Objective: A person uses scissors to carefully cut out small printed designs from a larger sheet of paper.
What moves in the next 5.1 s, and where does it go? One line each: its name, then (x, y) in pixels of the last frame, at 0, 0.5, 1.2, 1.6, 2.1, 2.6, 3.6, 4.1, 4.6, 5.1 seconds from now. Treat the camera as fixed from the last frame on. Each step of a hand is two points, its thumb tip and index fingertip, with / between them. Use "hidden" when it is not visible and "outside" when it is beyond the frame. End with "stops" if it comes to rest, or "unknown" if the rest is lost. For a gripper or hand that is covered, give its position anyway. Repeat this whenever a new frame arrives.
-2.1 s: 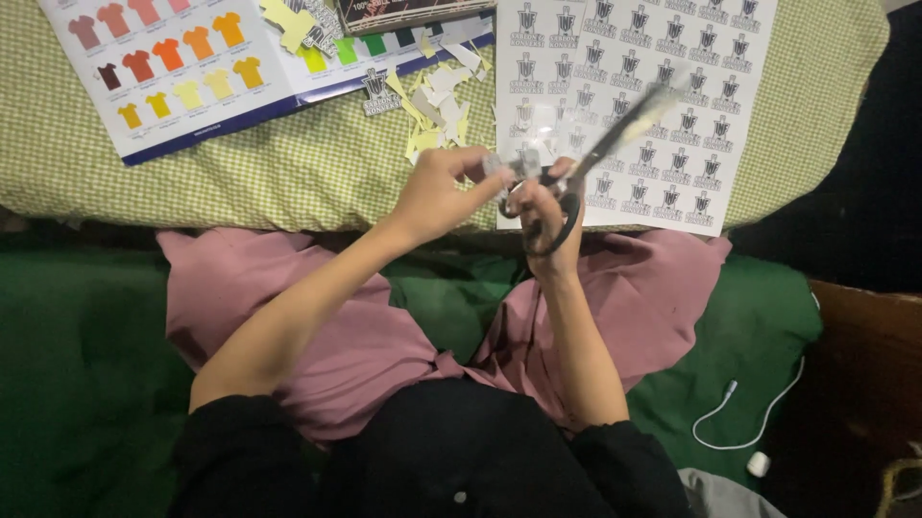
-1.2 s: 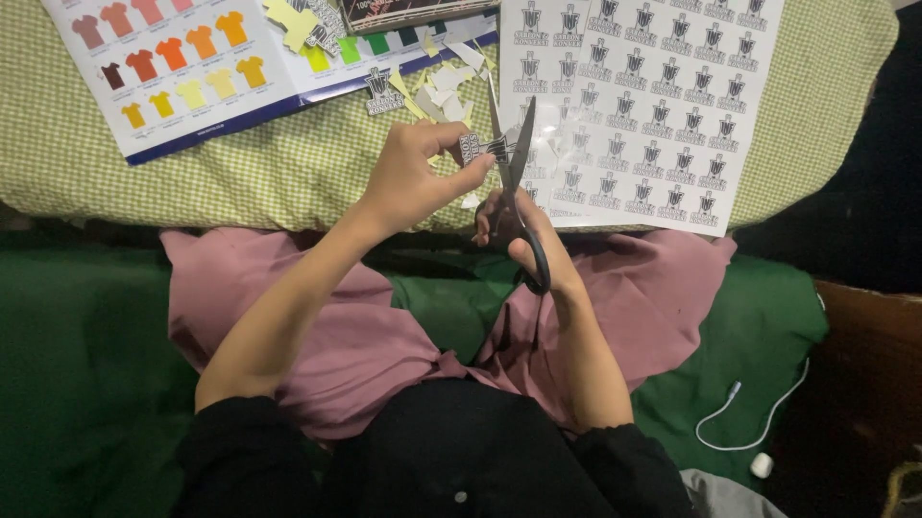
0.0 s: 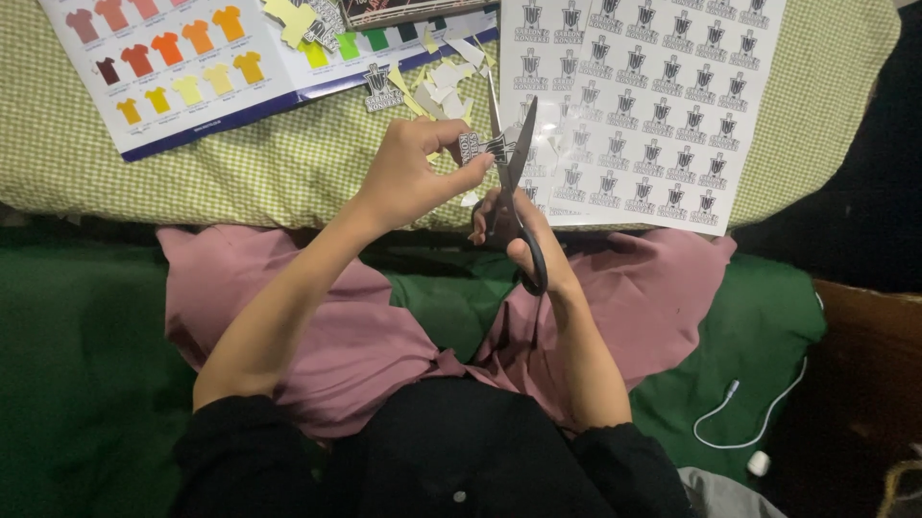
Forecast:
small logo sticker with yellow backing: (484, 148) (484, 148) (484, 149) (485, 149) (494, 170) (501, 180) (504, 182) (503, 183) (495, 182) (483, 172)
left hand: (484, 156)/(472, 169) (484, 158)/(469, 171) (483, 159)/(471, 172) (484, 158)/(471, 169) (497, 167)/(489, 169) (505, 174)/(489, 182) (513, 176)/(501, 186) (521, 181)/(507, 193) (494, 170)/(481, 180) (490, 156)/(470, 174)
right hand: (516, 255)/(477, 210) (520, 249)/(479, 210) (516, 250)/(480, 214) (509, 249)/(479, 215) (521, 248)/(477, 215) (521, 250)/(477, 218) (502, 247)/(469, 218) stops

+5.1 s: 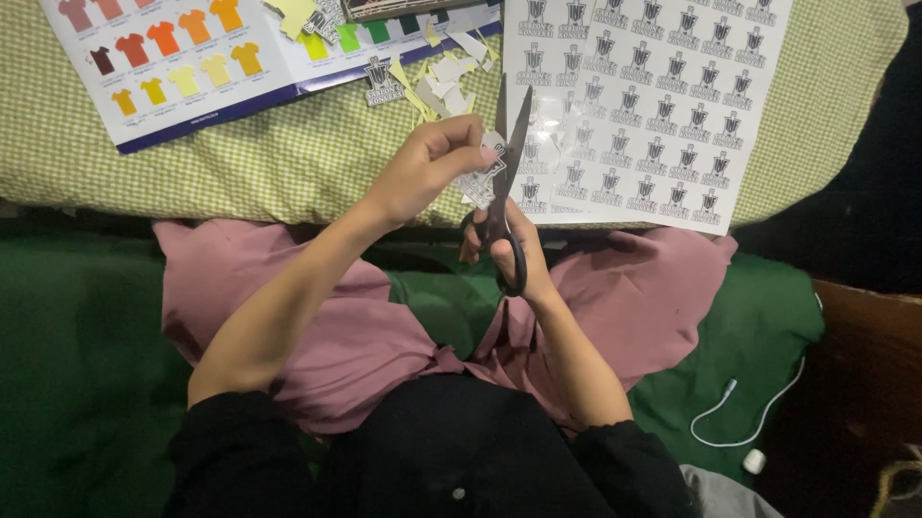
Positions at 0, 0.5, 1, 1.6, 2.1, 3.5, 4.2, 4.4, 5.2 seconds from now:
small logo sticker with yellow backing: (486, 168) (498, 172) (497, 175) (498, 175) (507, 182) (487, 167) (479, 152) stops
left hand: (493, 153)/(472, 171) (514, 160)/(504, 167) (511, 162)/(499, 173) (511, 162)/(497, 178) (511, 168)/(494, 185) (504, 156)/(492, 174) (495, 147)/(490, 159) (487, 147)/(484, 162) (487, 146)/(470, 170)
right hand: (500, 250)/(474, 218) (518, 255)/(480, 190) (504, 260)/(492, 168) (509, 247)/(502, 157) (517, 250)/(509, 174) (507, 253)/(476, 213) (507, 248)/(476, 215) (506, 248)/(475, 215) (514, 259)/(472, 213)

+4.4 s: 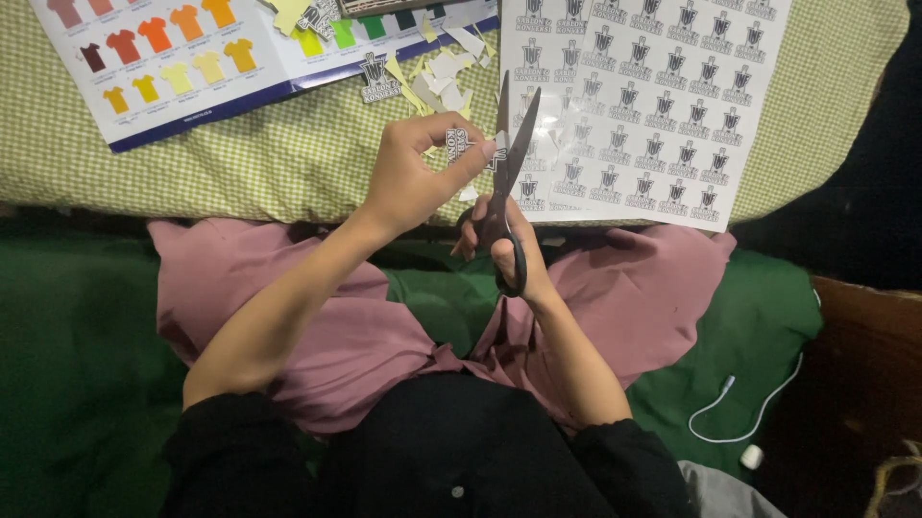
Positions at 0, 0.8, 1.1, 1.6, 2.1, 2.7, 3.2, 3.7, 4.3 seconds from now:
left hand: (484, 144)/(481, 160) (484, 143)/(467, 167) (487, 146)/(463, 173) (484, 146)/(465, 173) (481, 147)/(460, 174) (482, 148)/(463, 175) (480, 147)/(462, 174) (500, 156)/(497, 173) (487, 152)/(485, 160)

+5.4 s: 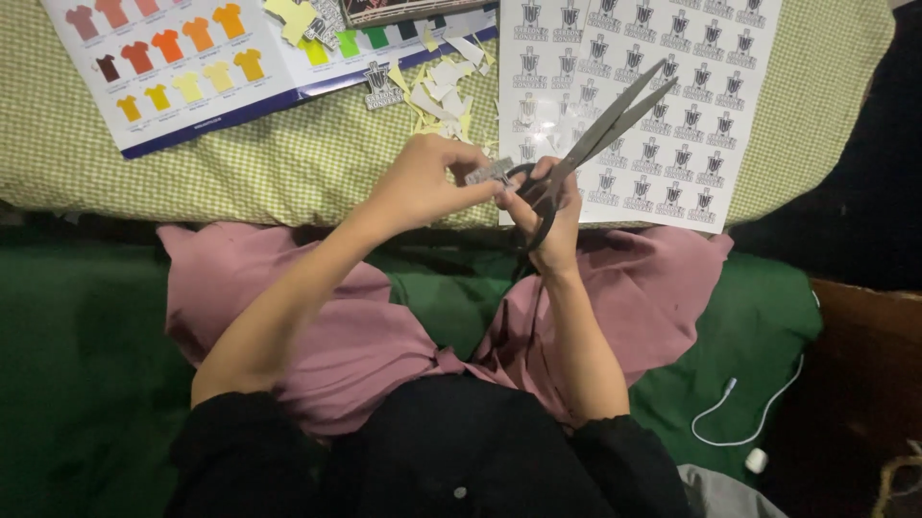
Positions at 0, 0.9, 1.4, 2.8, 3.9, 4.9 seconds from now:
black-handled scissors: (568, 165) (506, 177) (507, 179) (503, 183) (491, 190) (553, 158)
small logo sticker with yellow backing: (493, 174) (493, 126) (490, 130) (491, 128) (480, 135) (483, 206)
left hand: (501, 185)/(487, 191) (495, 145)/(489, 155) (504, 155)/(492, 161) (495, 157)/(479, 159) (475, 163)/(467, 168) (472, 224)/(459, 222)
right hand: (504, 187)/(538, 173) (479, 231)/(483, 156) (487, 234)/(488, 155) (508, 240)/(473, 201) (499, 249)/(465, 221) (495, 204)/(521, 176)

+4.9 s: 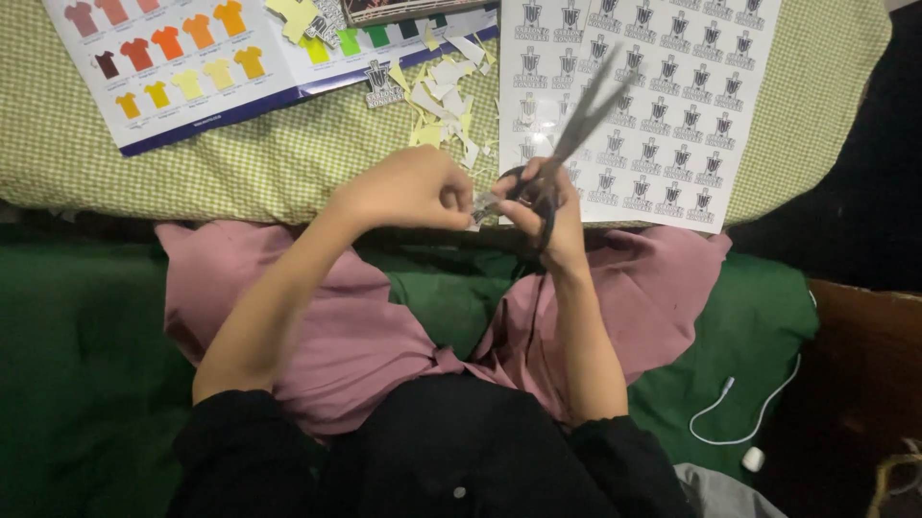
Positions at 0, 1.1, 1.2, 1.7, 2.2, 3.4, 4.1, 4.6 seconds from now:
black-handled scissors: (556, 158) (505, 192) stops
small logo sticker with yellow backing: (486, 206) (512, 139) (516, 139) stops
left hand: (475, 224)/(462, 222) (490, 145)/(483, 154) (491, 143)/(484, 153) (496, 138)/(486, 156) (494, 141)/(494, 149) (488, 142)/(489, 155) stops
right hand: (498, 204)/(524, 176) (510, 246)/(486, 226) (513, 247)/(484, 224) (515, 244)/(483, 223) (516, 237)/(483, 215) (513, 242)/(481, 221) stops

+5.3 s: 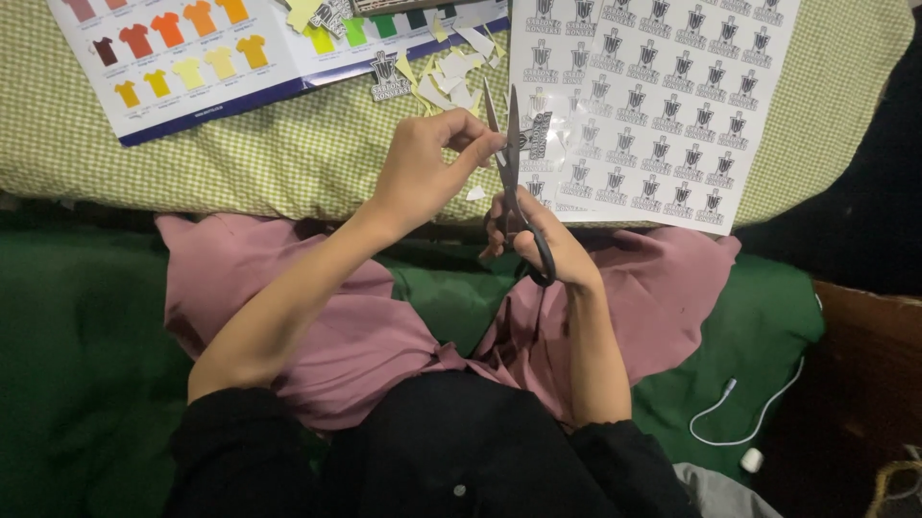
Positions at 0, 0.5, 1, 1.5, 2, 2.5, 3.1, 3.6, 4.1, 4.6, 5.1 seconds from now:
black-handled scissors: (510, 186) (510, 185) (508, 185) (508, 184) (507, 183) (507, 185) (576, 144) (595, 138) (573, 140) (607, 138) (587, 142)
small logo sticker with yellow backing: (530, 137) (531, 135) (527, 138) (524, 139) (524, 137) (527, 136) (532, 139) (532, 139) (527, 131) (550, 171) (532, 186)
left hand: (500, 135)/(495, 150) (503, 136)/(497, 151) (497, 138)/(492, 155) (495, 141)/(491, 154) (497, 138)/(491, 155) (497, 134)/(493, 154) (495, 128)/(494, 115) (517, 176)/(541, 136) (521, 140)/(520, 142) (545, 189)/(538, 184) (527, 200)/(517, 199)
right hand: (521, 238)/(485, 218) (520, 239)/(485, 217) (520, 241)/(481, 215) (524, 240)/(477, 216) (523, 244)/(475, 215) (511, 252)/(481, 214) (530, 177)/(550, 158) (550, 162)/(581, 143) (542, 168)/(570, 147) (544, 169)/(574, 150) (533, 179)/(562, 158)

